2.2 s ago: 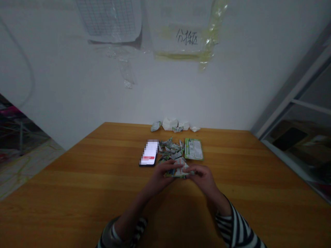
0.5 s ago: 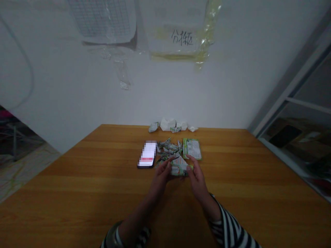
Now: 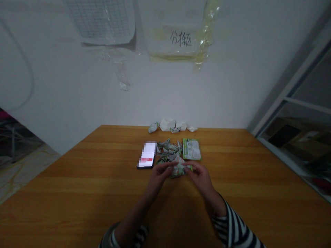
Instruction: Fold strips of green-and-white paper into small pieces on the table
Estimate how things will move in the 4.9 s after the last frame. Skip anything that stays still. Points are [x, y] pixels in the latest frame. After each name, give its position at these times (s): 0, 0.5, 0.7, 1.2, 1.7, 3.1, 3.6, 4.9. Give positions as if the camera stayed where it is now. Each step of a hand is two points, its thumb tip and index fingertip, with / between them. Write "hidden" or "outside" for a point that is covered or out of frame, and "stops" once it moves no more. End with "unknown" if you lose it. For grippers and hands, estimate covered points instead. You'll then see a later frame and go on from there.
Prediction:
green-and-white printed paper: [179, 168] [179, 171] [179, 172] [179, 173] [182, 180] [175, 173] [176, 171] [182, 172]
left hand: [175, 169]/[177, 164] [176, 171]/[177, 166] [174, 172]/[179, 170] [174, 175]/[180, 174] [183, 180]/[188, 179] [175, 167]/[175, 160] [174, 166]/[177, 164] [179, 170]/[181, 161]
right hand: [185, 169]/[182, 167] [184, 171]/[181, 167] [184, 171]/[182, 171] [185, 170]/[180, 172] [188, 169]/[181, 171] [178, 173]/[178, 172] [175, 176]/[179, 165] [178, 175]/[182, 162]

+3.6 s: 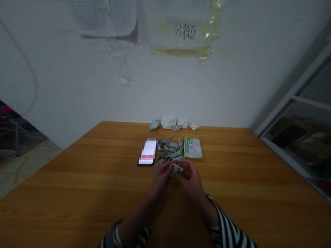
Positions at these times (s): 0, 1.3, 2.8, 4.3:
left hand: [175, 164]/[178, 163] [179, 169]/[182, 160] [174, 162]/[180, 163] [180, 171]/[182, 162]
right hand: [175, 174]/[180, 164] [179, 173]/[183, 161] [188, 169]/[181, 169] [183, 168]/[180, 162]

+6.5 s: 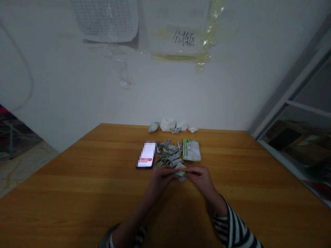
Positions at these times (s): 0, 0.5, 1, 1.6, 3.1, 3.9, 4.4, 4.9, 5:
green-and-white printed paper: [180, 172] [181, 173] [180, 173] [180, 172] [177, 176] [180, 178] [177, 178] [178, 174] [176, 173]
left hand: [178, 176]/[180, 170] [177, 173]/[177, 171] [177, 169]/[176, 170] [170, 163]/[177, 167] [173, 168]/[173, 178] [178, 171]/[176, 181] [176, 168]/[174, 177] [177, 171]/[178, 168] [174, 168]/[175, 168]
right hand: [183, 174]/[182, 171] [184, 173]/[184, 175] [184, 169]/[186, 171] [185, 169]/[185, 164] [190, 166]/[180, 169] [177, 178]/[180, 184] [177, 176]/[178, 178] [180, 180]/[175, 180] [180, 181]/[173, 178]

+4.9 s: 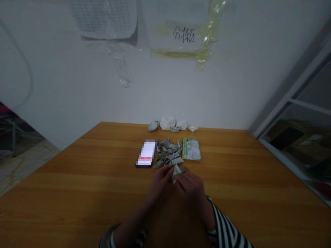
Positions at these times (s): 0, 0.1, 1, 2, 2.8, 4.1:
left hand: [175, 170]/[177, 167] [173, 167]/[174, 167] [176, 170]/[177, 173] [177, 169]/[167, 173] [176, 168]/[175, 169] [179, 170]/[171, 167]
right hand: [179, 179]/[174, 179] [179, 180]/[172, 178] [180, 171]/[181, 173] [182, 170]/[183, 169] [181, 169]/[180, 171] [181, 167]/[178, 172]

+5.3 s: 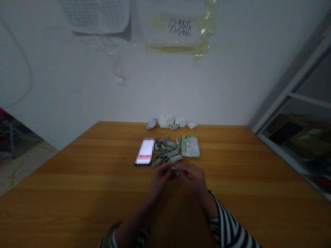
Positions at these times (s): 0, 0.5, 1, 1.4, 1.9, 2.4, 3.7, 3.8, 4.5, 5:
left hand: [175, 169]/[178, 165] [175, 168]/[171, 162] [179, 174]/[177, 164] [177, 169]/[180, 164] [176, 168]/[176, 168] [180, 172]/[178, 173] [171, 165]/[166, 168] [170, 165]/[166, 168] [172, 165]/[167, 166] [176, 175]/[168, 172]
right hand: [181, 172]/[174, 166] [175, 172]/[175, 165] [176, 170]/[175, 170] [178, 167]/[176, 168] [180, 166]/[179, 168] [185, 164]/[184, 168] [178, 174]/[175, 169] [178, 174]/[175, 168] [178, 171]/[176, 170] [181, 169]/[177, 171]

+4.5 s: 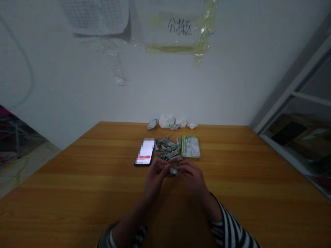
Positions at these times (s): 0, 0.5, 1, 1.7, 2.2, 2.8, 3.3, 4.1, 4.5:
left hand: [171, 166]/[166, 167] [176, 176]/[168, 172] [171, 174]/[173, 169] [171, 173]/[175, 174] [176, 171]/[178, 173] [179, 179]/[179, 171] [176, 168]/[175, 166] [171, 164]/[178, 172] [174, 167]/[175, 167]
right hand: [177, 172]/[175, 170] [181, 170]/[177, 171] [182, 172]/[179, 171] [185, 170]/[180, 173] [183, 173]/[177, 174] [181, 171]/[181, 174] [182, 165]/[182, 163] [182, 166]/[177, 173] [180, 166]/[176, 174]

